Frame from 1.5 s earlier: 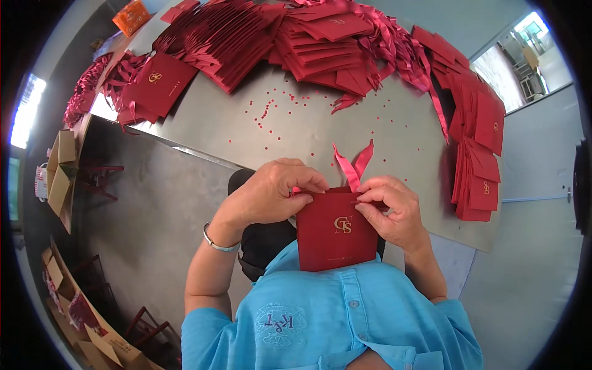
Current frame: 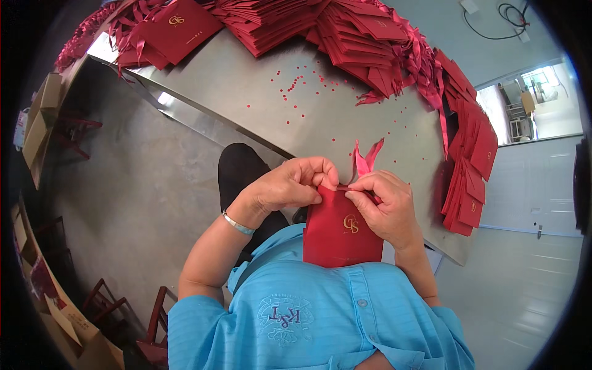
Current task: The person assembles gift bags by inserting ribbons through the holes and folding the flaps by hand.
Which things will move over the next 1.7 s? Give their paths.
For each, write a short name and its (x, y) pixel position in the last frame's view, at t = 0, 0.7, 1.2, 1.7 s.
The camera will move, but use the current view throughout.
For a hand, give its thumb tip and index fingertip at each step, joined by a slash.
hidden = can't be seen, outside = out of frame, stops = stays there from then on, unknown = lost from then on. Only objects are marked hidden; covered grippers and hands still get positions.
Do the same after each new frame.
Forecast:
left hand: (320, 202)/(334, 183) (328, 204)/(335, 184) (318, 198)/(319, 180) (320, 195)/(323, 174)
right hand: (352, 193)/(360, 190) (352, 192)/(360, 188) (346, 189)/(351, 184) (335, 190)/(343, 184)

